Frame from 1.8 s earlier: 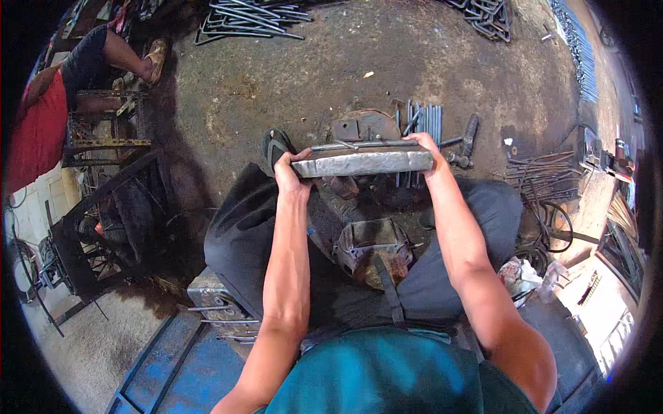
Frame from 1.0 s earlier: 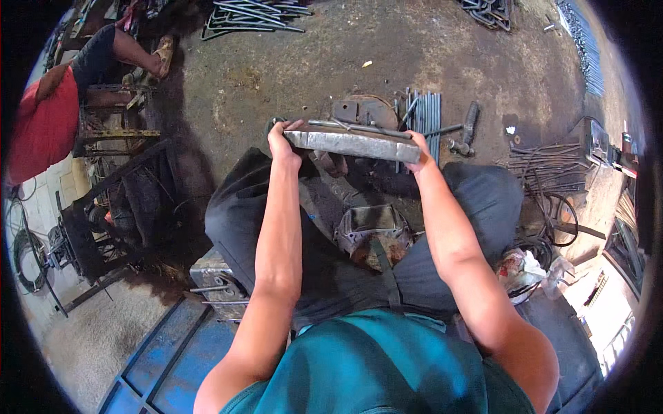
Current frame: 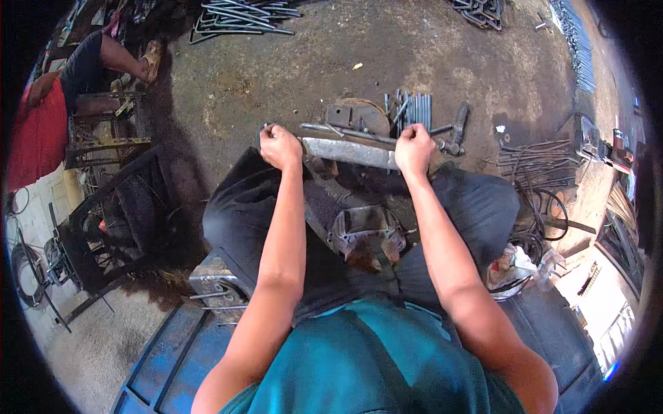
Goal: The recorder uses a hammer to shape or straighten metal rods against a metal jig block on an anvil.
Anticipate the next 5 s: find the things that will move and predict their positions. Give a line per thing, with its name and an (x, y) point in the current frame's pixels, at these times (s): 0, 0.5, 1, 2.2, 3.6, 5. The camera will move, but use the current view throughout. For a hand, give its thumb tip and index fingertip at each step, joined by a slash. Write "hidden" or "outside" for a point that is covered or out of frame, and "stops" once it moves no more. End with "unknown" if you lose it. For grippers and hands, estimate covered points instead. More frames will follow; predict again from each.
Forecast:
grey cast metal housing: (367, 231) (367, 231) (366, 227) (369, 244) (349, 242) (370, 243)
left hand: (274, 130)/(274, 131) (265, 127)/(263, 130) (357, 224)/(345, 222) (352, 246)/(348, 239) (323, 204)/(321, 204) (408, 176)/(403, 172)
right hand: (411, 128)/(410, 131) (409, 123)/(410, 126) (374, 219)/(382, 216) (385, 241)/(387, 236) (360, 237)/(365, 233) (476, 129)/(463, 112)

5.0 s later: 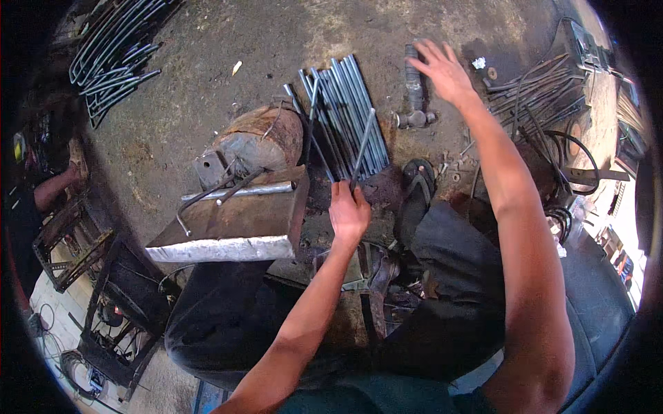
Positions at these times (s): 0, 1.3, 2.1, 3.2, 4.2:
ball-peen hammer with wrapped handle: (415, 91) (389, 373) (286, 255) (276, 265) (285, 276)
straight steel rod: (362, 153) (219, 286) (194, 246) (230, 238) (237, 247)
left hand: (355, 188)/(348, 184) (230, 316)/(232, 304) (207, 273)/(206, 264) (238, 263)/(247, 261) (237, 273)/(247, 269)
right hand: (440, 76)/(412, 59) (445, 330)/(526, 332) (314, 268)/(337, 225) (300, 281)/(343, 263) (318, 287)/(327, 288)

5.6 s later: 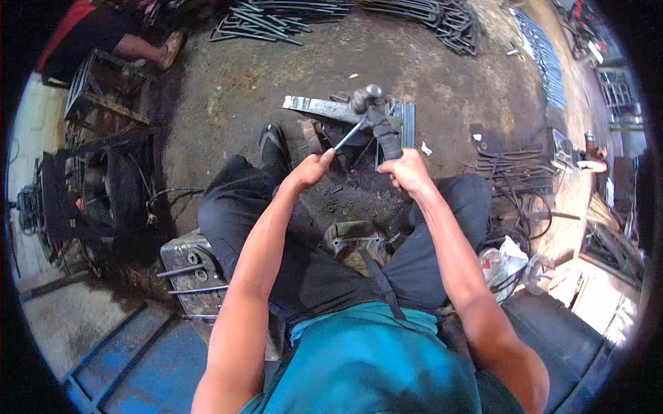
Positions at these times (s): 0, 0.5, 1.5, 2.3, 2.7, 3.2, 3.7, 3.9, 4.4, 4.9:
ball-peen hammer with wrapped handle: (380, 124) (481, 89) (396, 129) (411, 123) (543, 35) (543, 60) (439, 86) (511, 43) (385, 107) (434, 105)
left hand: (332, 150)/(321, 175) (333, 146)/(321, 171) (333, 145)/(320, 170) (329, 143)/(319, 161) (331, 145)/(323, 165) (329, 140)/(322, 163) (322, 142)/(315, 163) (334, 143)/(319, 161) (334, 145)/(321, 161) (337, 143)/(324, 156)
right hand: (382, 168)/(390, 171) (421, 122)/(429, 130) (396, 169)/(400, 174) (408, 162)/(413, 164) (483, 46)/(492, 53) (476, 60)/(485, 66) (428, 137)/(432, 140) (467, 87)/(476, 91) (394, 150)/(400, 154) (410, 150)/(415, 149)

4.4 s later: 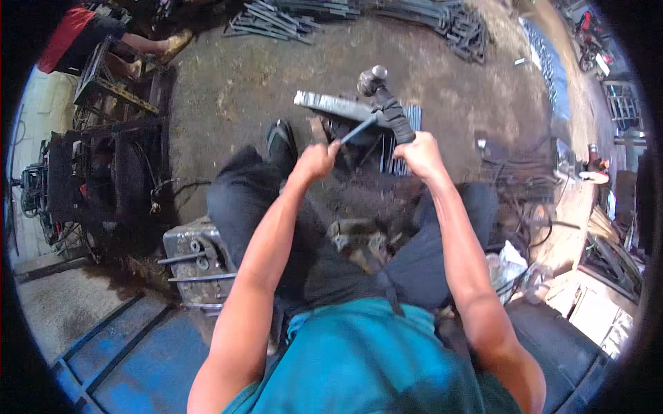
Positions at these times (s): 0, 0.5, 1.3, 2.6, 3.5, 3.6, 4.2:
ball-peen hammer with wrapped handle: (390, 107) (437, 107) (397, 125) (422, 82) (490, 56) (502, 53) (402, 92)
left hand: (338, 142)/(325, 158) (341, 141)/(327, 153) (345, 138)/(329, 154) (347, 135)/(336, 159) (344, 136)/(340, 149) (343, 136)/(340, 150) (347, 137)/(342, 158)
right hand: (396, 149)/(403, 152) (412, 149)/(417, 148) (395, 165)/(399, 168) (460, 115)/(468, 110) (433, 103)/(443, 106) (445, 93)/(455, 97) (398, 134)/(402, 136)

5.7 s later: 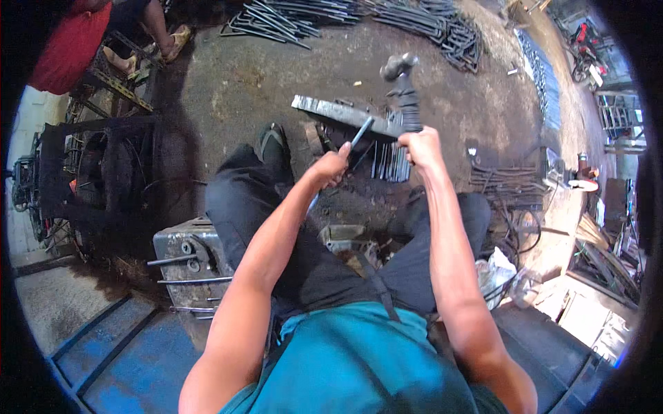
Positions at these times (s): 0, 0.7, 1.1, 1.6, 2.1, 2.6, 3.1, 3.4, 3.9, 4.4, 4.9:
ball-peen hammer with wrapped handle: (406, 95) (385, 96) (497, 46) (439, 49) (398, 115) (505, 55) (411, 58) (425, 94) (404, 147) (400, 151) (397, 150)
straight steel rod: (348, 150) (347, 141) (343, 145) (347, 145) (343, 150) (340, 152) (348, 144) (347, 146) (334, 126) (355, 121) (354, 126)
left hand: (349, 144)/(343, 173) (348, 145)/(336, 160) (343, 152)/(331, 160) (346, 152)/(337, 153) (343, 157)/(335, 159) (344, 152)/(336, 158) (347, 152)/(338, 156) (348, 153)/(339, 157) (335, 137)/(331, 142) (361, 145)/(353, 146) (361, 146)/(352, 152)
right hand: (403, 141)/(406, 143) (386, 138)/(392, 139) (427, 83)/(436, 88) (414, 96)/(418, 98) (392, 157)/(396, 159) (429, 104)/(439, 102) (392, 101)/(395, 106) (397, 147)/(402, 154) (397, 189)/(404, 191) (390, 190)/(396, 191) (385, 189)/(392, 191)

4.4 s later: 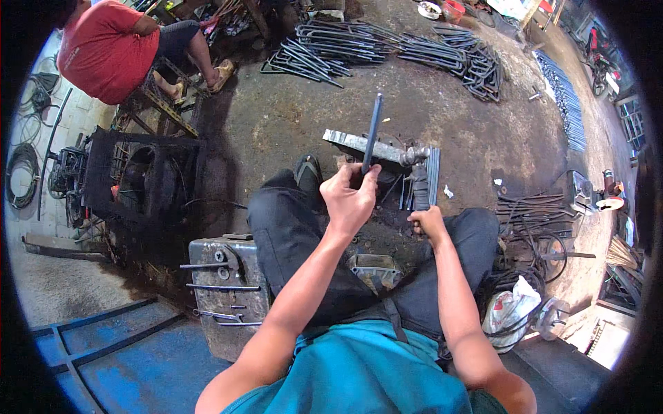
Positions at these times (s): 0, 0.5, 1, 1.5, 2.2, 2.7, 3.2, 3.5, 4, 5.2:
ball-peen hammer with wrapped handle: (420, 179) (417, 179) (417, 179) (433, 121) (422, 122) (402, 140) (413, 163) (445, 110) (401, 129) (423, 171)
straight steel rod: (370, 148) (369, 152) (373, 171) (386, 183) (384, 182) (387, 181) (382, 179) (381, 177) (384, 184) (369, 182)
left hand: (375, 168)/(369, 169) (376, 169)/(368, 175) (385, 170)/(379, 179) (384, 187)/(380, 197) (383, 192)/(377, 199) (384, 191)/(378, 198) (383, 187)/(378, 196) (381, 186)/(376, 195) (386, 187)/(384, 198) (375, 182)/(383, 184)
right hand: (411, 217)/(416, 217) (406, 216)/(412, 218) (408, 215)/(413, 219) (425, 174)/(431, 179) (421, 169)/(424, 172) (408, 179)/(412, 182) (416, 198)/(418, 199) (425, 163)/(428, 165) (404, 172)/(408, 175) (416, 211)/(422, 213)

